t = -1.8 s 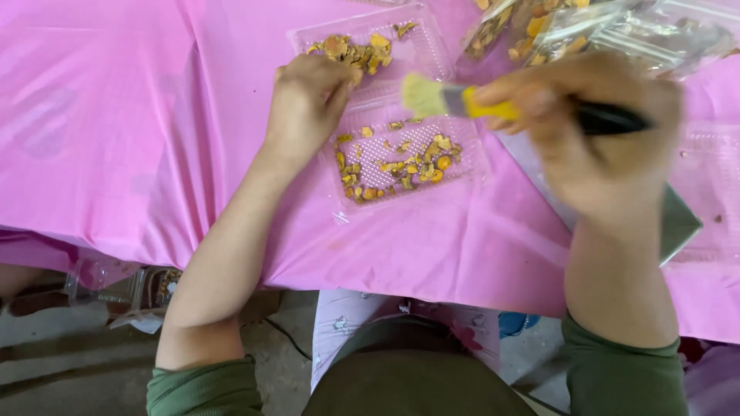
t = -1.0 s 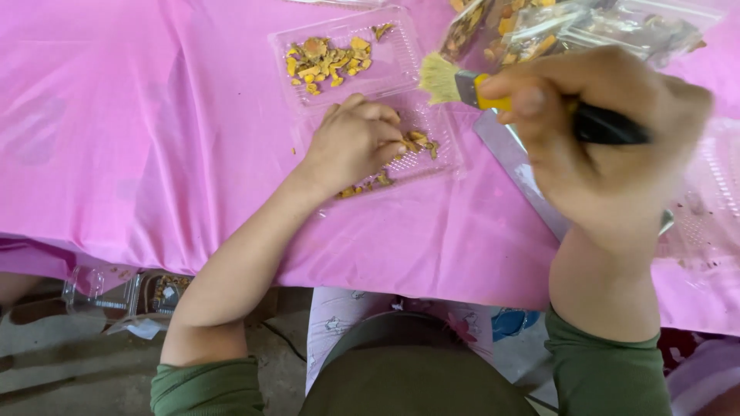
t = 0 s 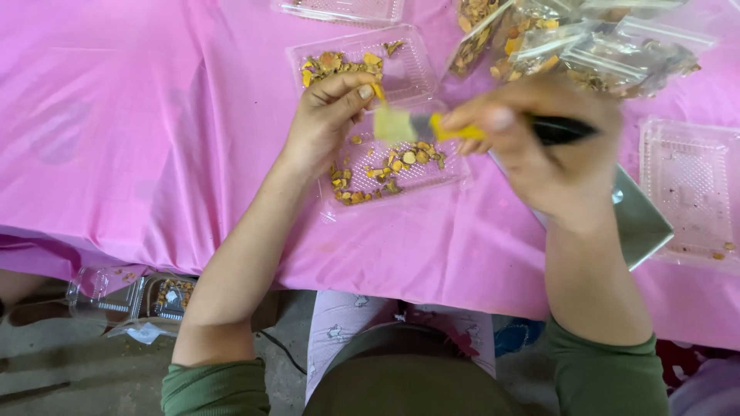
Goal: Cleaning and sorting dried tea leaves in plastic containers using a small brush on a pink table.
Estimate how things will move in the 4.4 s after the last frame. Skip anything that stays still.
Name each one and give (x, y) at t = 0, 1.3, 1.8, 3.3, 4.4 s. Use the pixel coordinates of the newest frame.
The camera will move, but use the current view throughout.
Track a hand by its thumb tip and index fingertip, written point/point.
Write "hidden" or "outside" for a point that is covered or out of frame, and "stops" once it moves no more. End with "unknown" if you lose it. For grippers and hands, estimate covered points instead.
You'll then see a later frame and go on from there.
small brush with yellow and black handle: (474, 127) (451, 162) (442, 175) (445, 179) (450, 125)
clear clamshell container with crumbs: (341, 7) outside outside (192, 69) (164, 69)
left hand: (370, 91)/(376, 84) (280, 22)/outside (271, 7)/(271, 10) (250, 139)/(230, 99) (366, 85)/(373, 79)
right hand: (496, 119)/(463, 118) (444, 209)/(449, 194) (433, 224)/(436, 205) (435, 221)/(436, 208) (456, 145)/(448, 142)

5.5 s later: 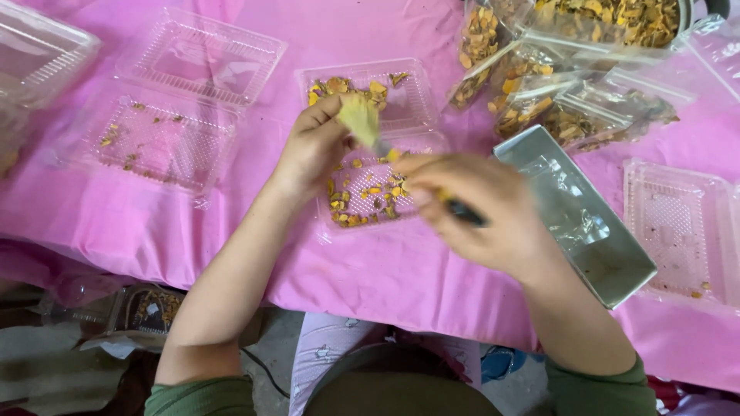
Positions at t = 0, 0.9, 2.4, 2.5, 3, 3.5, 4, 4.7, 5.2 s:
small brush with yellow and black handle: (405, 165) (523, 113) (490, 144) (485, 140) (483, 124) (447, 187) (499, 162) (448, 173) (473, 188)
dried yellow leaf piece: hidden hidden hidden (399, 157) (372, 122) (360, 111) hidden hidden hidden
left hand: (355, 124)/(362, 124) (396, 175)/(382, 154) (401, 178)/(396, 180) (397, 150)/(399, 158) (363, 120)/(370, 127) (352, 115)/(364, 120) (384, 177)/(372, 179) (376, 143)/(383, 131) (339, 167)/(325, 166)
right hand: (416, 198)/(410, 187) (543, 120)/(530, 107) (495, 152)/(486, 151) (496, 149)/(480, 144) (523, 175)/(503, 146) (448, 196)/(432, 186) (503, 171)/(498, 168) (457, 195)/(442, 188) (468, 205)/(454, 192)

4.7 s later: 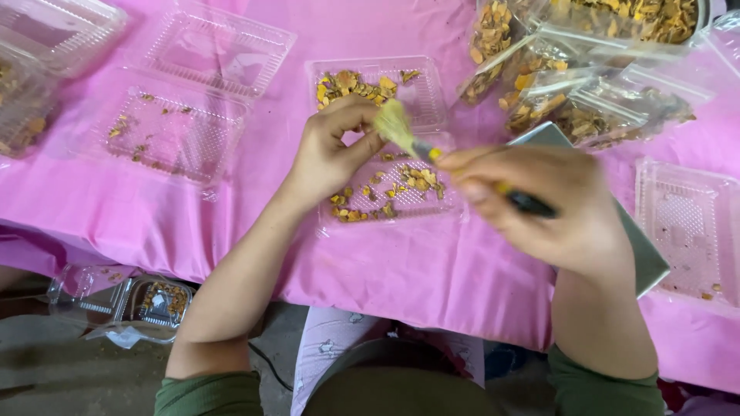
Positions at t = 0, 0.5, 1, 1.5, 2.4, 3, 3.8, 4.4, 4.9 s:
small brush with yellow and black handle: (460, 165) (485, 182) (453, 156) (472, 144) (484, 165) (456, 187) (512, 171) (450, 164) (514, 155)
left hand: (384, 134)/(392, 121) (345, 158)/(331, 158) (377, 133)/(384, 111) (358, 108)/(362, 80) (365, 175)/(362, 174) (377, 126)/(371, 135) (366, 169)/(366, 177) (370, 117)/(381, 110) (415, 175)/(422, 162)
right hand: (470, 188)/(454, 181) (480, 199)/(465, 185) (467, 174)/(451, 158) (516, 171)/(490, 167) (490, 169)/(486, 177) (450, 197)/(435, 184) (513, 176)/(504, 171) (456, 177)/(443, 168) (517, 158)/(510, 150)

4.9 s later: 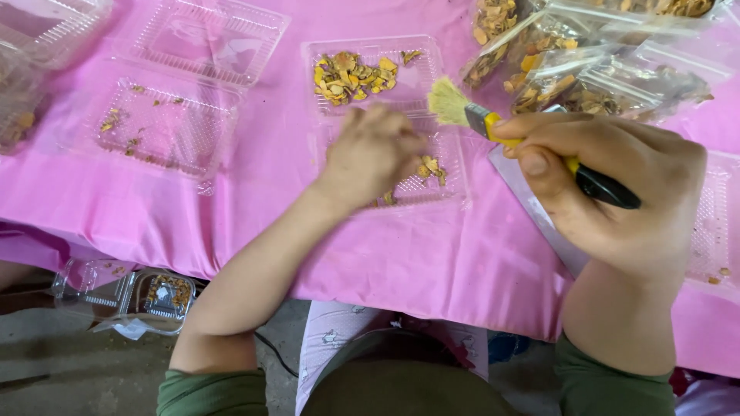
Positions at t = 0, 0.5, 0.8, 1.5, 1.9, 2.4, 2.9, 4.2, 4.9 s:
small brush with yellow and black handle: (523, 141) (468, 175) (539, 134) (492, 172) (578, 132) (606, 135) (551, 134) (506, 190) (539, 157)
dried orange leaf piece: hidden (393, 105) (394, 110) (377, 107) hidden hidden hidden hidden hidden
left hand: (417, 162)/(425, 149) (385, 104)/(393, 102) (384, 109)/(393, 100) (363, 111)/(367, 127) (338, 86)/(346, 101) (411, 158)/(410, 148) (394, 130)/(402, 125) (343, 85)/(349, 71) (396, 125)/(403, 122)
right hand: (527, 145)/(519, 136) (457, 177)/(450, 171) (564, 175)/(544, 161) (537, 191)/(507, 188) (675, 160)/(630, 150) (687, 167)/(646, 165) (579, 150)/(564, 147) (499, 210)/(491, 198) (566, 183)/(538, 163)

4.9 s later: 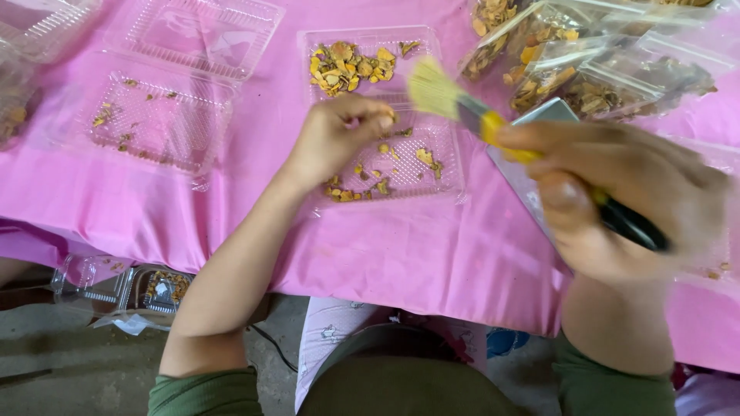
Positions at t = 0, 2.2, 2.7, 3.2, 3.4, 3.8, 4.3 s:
small brush with yellow and black handle: (532, 155) hidden (479, 150) (445, 172) (524, 154) (578, 159) (607, 161)
left hand: (390, 121)/(397, 118) (409, 188)/(404, 176) (380, 108)/(385, 104) (363, 97)/(368, 99) (361, 92)/(367, 95) (341, 84)/(353, 62) (425, 139)/(411, 141)

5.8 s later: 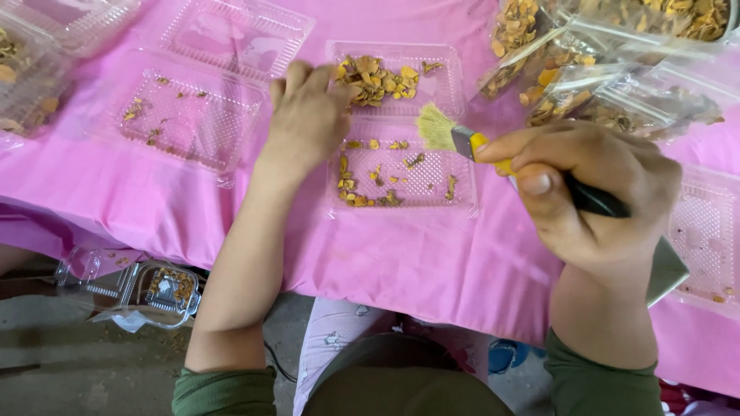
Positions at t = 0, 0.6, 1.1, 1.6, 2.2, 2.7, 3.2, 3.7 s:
small brush with yellow and black handle: (515, 165) (552, 166) (565, 168) (545, 161) (460, 150) (482, 146) (462, 142) (495, 145)
clear clamshell container with dried leaf pieces: (397, 118) (390, 82) (392, 105) stops
left hand: (336, 113)/(341, 101) (349, 155)/(351, 157) (352, 179)/(348, 157) (363, 156)/(369, 156) (391, 122)/(404, 96) (391, 111)/(399, 94) (397, 114)/(404, 94) (397, 114)/(408, 100)
right hand: (536, 162)/(521, 162) (576, 171)/(556, 164) (587, 169)/(565, 161) (555, 161)/(544, 152) (469, 151)/(455, 146) (497, 161)/(479, 154) (472, 170)/(466, 161) (502, 165)/(502, 158)

